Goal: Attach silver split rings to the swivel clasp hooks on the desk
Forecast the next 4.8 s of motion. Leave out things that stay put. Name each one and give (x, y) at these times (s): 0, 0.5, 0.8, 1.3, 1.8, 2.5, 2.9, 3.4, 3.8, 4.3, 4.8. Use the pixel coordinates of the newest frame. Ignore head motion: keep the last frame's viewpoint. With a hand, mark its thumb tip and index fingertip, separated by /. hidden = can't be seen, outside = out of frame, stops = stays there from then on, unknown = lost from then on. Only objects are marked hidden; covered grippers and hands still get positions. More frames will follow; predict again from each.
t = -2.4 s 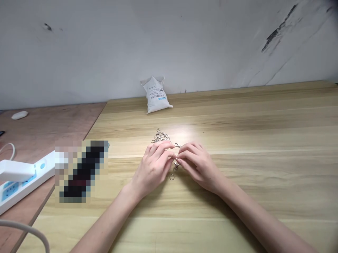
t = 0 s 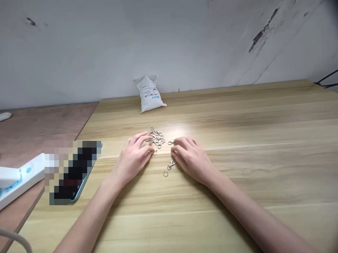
silver swivel clasp: (171, 164) (174, 158) (176, 154) hidden hidden hidden hidden hidden hidden hidden hidden
silver swivel clasp: hidden hidden hidden (161, 155) (162, 155) (163, 155) (163, 162) (167, 167) (164, 159) (164, 155) (161, 159)
left hand: (152, 150)/(153, 152) (168, 175)/(168, 153) (165, 170)/(168, 153) (154, 156)/(159, 150) (162, 156)/(164, 155) (162, 159)/(163, 160) (157, 156)/(163, 156) (163, 162)/(167, 164) (159, 158)/(162, 158) (157, 156)/(159, 159) (155, 159)/(159, 160)
right hand: (175, 152)/(173, 152) (172, 157)/(166, 146) (186, 160)/(175, 149) (181, 167)/(174, 155) (173, 157)/(169, 154) (167, 153)/(164, 158) (164, 156)/(163, 163) (165, 157)/(168, 170) (162, 162)/(161, 169) (169, 156)/(168, 159) (163, 166)/(161, 171)

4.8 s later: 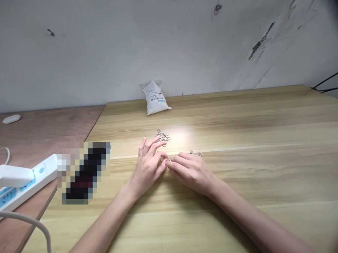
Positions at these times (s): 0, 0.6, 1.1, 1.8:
left hand: (164, 159)/(167, 160) (158, 156)/(161, 157) (154, 159)/(162, 161) (161, 143)/(160, 145)
right hand: (172, 165)/(170, 170) (172, 167)/(172, 173) (198, 170)/(188, 167) (189, 155)/(185, 156)

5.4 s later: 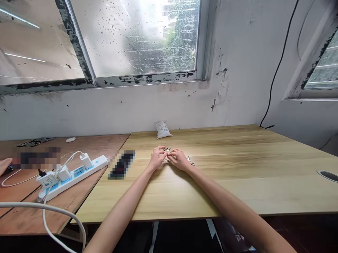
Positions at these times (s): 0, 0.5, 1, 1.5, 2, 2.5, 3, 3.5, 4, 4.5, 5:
silver swivel clasp: (167, 155) (167, 155) (167, 157) (167, 162) (167, 164) hidden hidden hidden hidden hidden hidden
silver swivel clasp: hidden hidden hidden hidden hidden hidden hidden (166, 159) (168, 166) stops
left hand: (167, 152)/(166, 148) (167, 153)/(167, 151) (166, 157)/(169, 155) (166, 161)/(168, 162) (164, 165)/(166, 166) (164, 168)/(165, 170) (162, 153)/(161, 149) (165, 157)/(164, 153) (170, 163)/(170, 164) (169, 168)/(171, 169) (167, 168)/(168, 169)

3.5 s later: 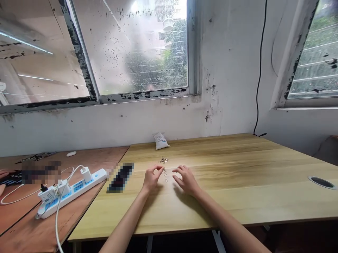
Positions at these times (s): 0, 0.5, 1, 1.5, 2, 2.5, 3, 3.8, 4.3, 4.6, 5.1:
silver swivel clasp: (164, 170) (166, 178) (168, 178) (168, 180) (167, 178) (168, 177) (167, 181) hidden hidden hidden hidden
silver swivel clasp: hidden hidden hidden hidden hidden hidden hidden hidden (162, 162) (168, 161) (169, 166)
left hand: (164, 169)/(163, 165) (167, 175)/(168, 175) (167, 179)/(169, 180) (165, 180)/(166, 181) (165, 178)/(167, 178) (165, 181)/(166, 182) (164, 181)/(165, 183) (160, 164)/(162, 162) (160, 162)/(160, 165) (164, 163)/(166, 165) (166, 167)/(167, 167)
right hand: (174, 176)/(172, 174) (166, 178)/(166, 179) (167, 179)/(167, 174) (169, 179)/(169, 184) (168, 178)/(167, 181) (171, 177)/(168, 181) (171, 186)/(167, 188) (180, 171)/(176, 168) (174, 163)/(171, 159) (168, 165)/(166, 162) (171, 166)/(169, 166)

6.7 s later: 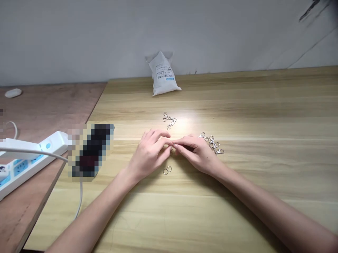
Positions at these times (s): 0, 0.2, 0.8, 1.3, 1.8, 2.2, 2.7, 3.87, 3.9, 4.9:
right hand: (175, 146)/(166, 145) (177, 145)/(169, 142) (175, 153)/(170, 154) (176, 151)/(173, 152) (176, 148)/(173, 153) (177, 147)/(173, 151) (177, 147)/(171, 145) (176, 148)/(173, 151) stops

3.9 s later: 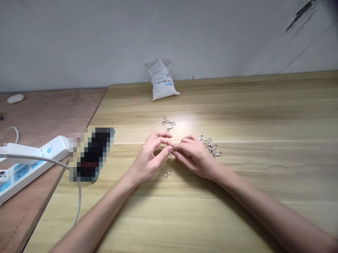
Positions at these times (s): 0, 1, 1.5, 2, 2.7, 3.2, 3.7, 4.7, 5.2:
left hand: (170, 147)/(173, 149) (172, 150)/(171, 148) (174, 159)/(173, 154) (171, 158)/(173, 155) (173, 152)/(171, 150) stops
right hand: (176, 150)/(172, 152) (176, 150)/(174, 153) (176, 155)/(178, 161) (177, 156)/(177, 161) (177, 153)/(174, 155) (177, 153)/(173, 155) (177, 153)/(173, 154) (176, 153)/(173, 154) (176, 158)/(171, 157)

